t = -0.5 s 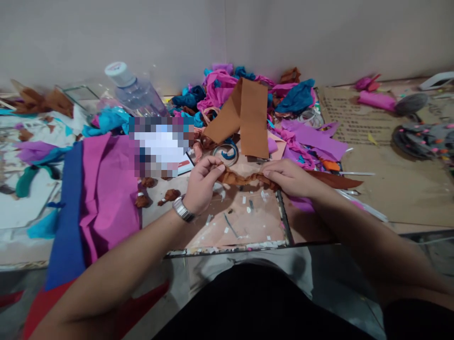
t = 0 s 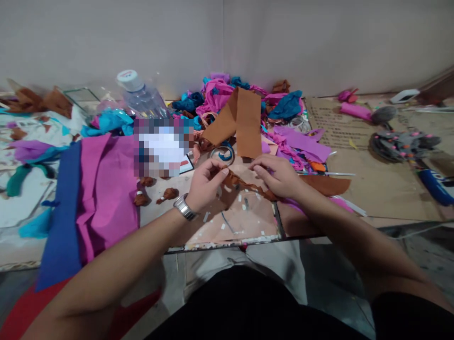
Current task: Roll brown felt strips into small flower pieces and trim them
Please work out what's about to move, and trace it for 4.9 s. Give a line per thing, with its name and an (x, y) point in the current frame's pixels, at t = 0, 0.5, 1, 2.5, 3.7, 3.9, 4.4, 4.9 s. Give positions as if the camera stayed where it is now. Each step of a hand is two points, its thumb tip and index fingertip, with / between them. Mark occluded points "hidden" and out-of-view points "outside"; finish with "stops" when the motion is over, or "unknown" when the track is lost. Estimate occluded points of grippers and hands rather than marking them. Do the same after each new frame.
brown felt strip with twisted end: (312, 183) (309, 194) (313, 195) stops
left hand: (231, 170)/(224, 170) (240, 178)/(237, 177) (241, 179)/(237, 179) (232, 174)/(230, 166) (237, 179)/(238, 176) stops
right hand: (253, 169)/(249, 171) (240, 178)/(236, 164) (241, 183)/(235, 174) (240, 180)/(237, 179) (242, 180)/(241, 180) stops

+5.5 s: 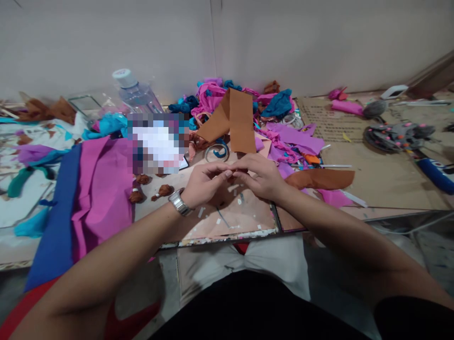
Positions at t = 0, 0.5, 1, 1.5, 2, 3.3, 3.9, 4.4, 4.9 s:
left hand: (234, 172)/(235, 172) (237, 178)/(236, 165) (232, 178)/(233, 158) (230, 176)/(233, 162) (233, 172)/(233, 173) (233, 171)/(234, 172) (238, 177)/(238, 167) (233, 174)/(235, 168) (235, 177)/(234, 178)
right hand: (235, 175)/(229, 170) (238, 170)/(236, 169) (236, 169)/(235, 167) (236, 168)/(236, 166) (234, 175)/(233, 171) (236, 175)/(239, 174) (238, 170)/(236, 167) (239, 172)/(235, 171) (238, 175)/(235, 174)

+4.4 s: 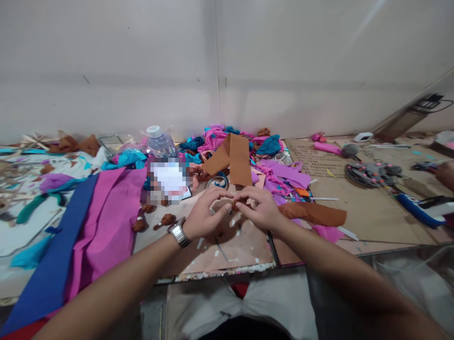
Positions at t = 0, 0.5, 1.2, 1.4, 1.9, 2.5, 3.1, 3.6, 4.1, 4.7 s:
left hand: (231, 205)/(233, 199) (233, 208)/(232, 209) (232, 205)/(231, 203) (233, 206)/(231, 206) (230, 202)/(229, 204) (231, 202)/(229, 204) (231, 203)/(230, 206) (234, 207)/(230, 201) (232, 203)/(230, 205) (234, 208)/(230, 210)

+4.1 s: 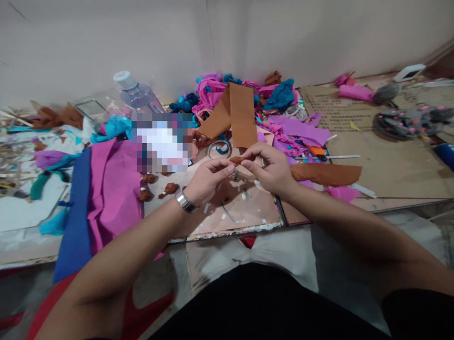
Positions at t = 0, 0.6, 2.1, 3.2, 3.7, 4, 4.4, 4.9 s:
left hand: (237, 167)/(234, 169) (239, 172)/(235, 175) (238, 170)/(234, 170) (235, 168)/(236, 166) (235, 166)/(234, 167) (235, 167)/(237, 166) (237, 168)/(238, 169) (228, 156)/(225, 165)
right hand: (241, 164)/(243, 160) (242, 163)/(243, 161) (239, 170)/(234, 166) (235, 173)/(240, 172) (235, 174)/(237, 173) (235, 170)/(240, 170) (238, 170)/(233, 161) (240, 162)/(241, 156)

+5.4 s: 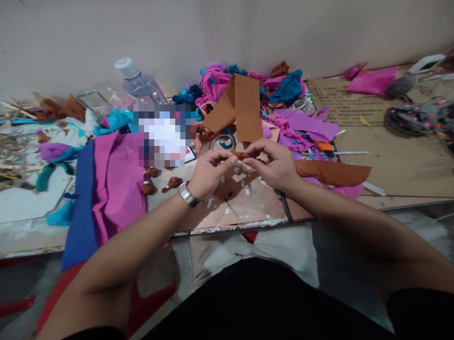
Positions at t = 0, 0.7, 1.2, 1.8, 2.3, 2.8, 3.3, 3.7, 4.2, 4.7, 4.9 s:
left hand: (239, 158)/(235, 161) (238, 158)/(232, 157) (240, 159)/(240, 161) (241, 160)/(240, 165) (242, 162)/(234, 159) (240, 163)/(242, 163) (238, 159)/(237, 164) (239, 161)/(239, 166) (239, 164)/(244, 165) (239, 162)/(244, 164) (238, 162)/(241, 169)
right hand: (243, 162)/(245, 155) (242, 163)/(242, 158) (240, 169)/(237, 158) (242, 166)/(236, 158) (243, 162)/(243, 156) (241, 169)/(244, 161) (242, 166)/(242, 162) (241, 165)/(246, 163) (242, 168)/(238, 160) stops

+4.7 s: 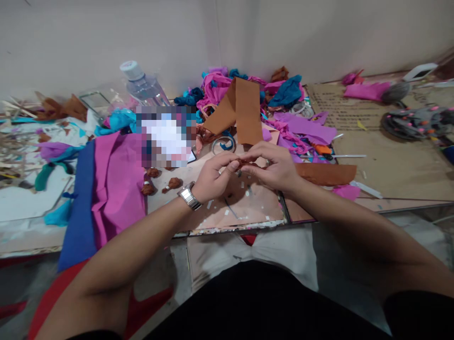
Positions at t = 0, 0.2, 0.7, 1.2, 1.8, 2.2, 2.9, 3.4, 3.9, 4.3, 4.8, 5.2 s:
left hand: (240, 163)/(244, 166) (239, 163)/(241, 170) (237, 161)/(242, 162) (242, 164)/(238, 165) (241, 164)/(236, 167) (238, 162)/(238, 160) (238, 159)/(238, 162) (238, 161)/(239, 164) (241, 161)/(238, 172) (244, 166)/(242, 167) (240, 162)/(239, 169) (239, 162)/(240, 171)
right hand: (241, 171)/(241, 160) (242, 169)/(241, 161) (242, 169)/(240, 160) (243, 172)/(246, 160) (241, 170)/(244, 160) (240, 171)/(241, 162) (241, 172)/(241, 159) (243, 167)/(246, 165) (243, 169)/(238, 159) (242, 169)/(242, 162) (244, 170)/(246, 165) (243, 170)/(248, 166)

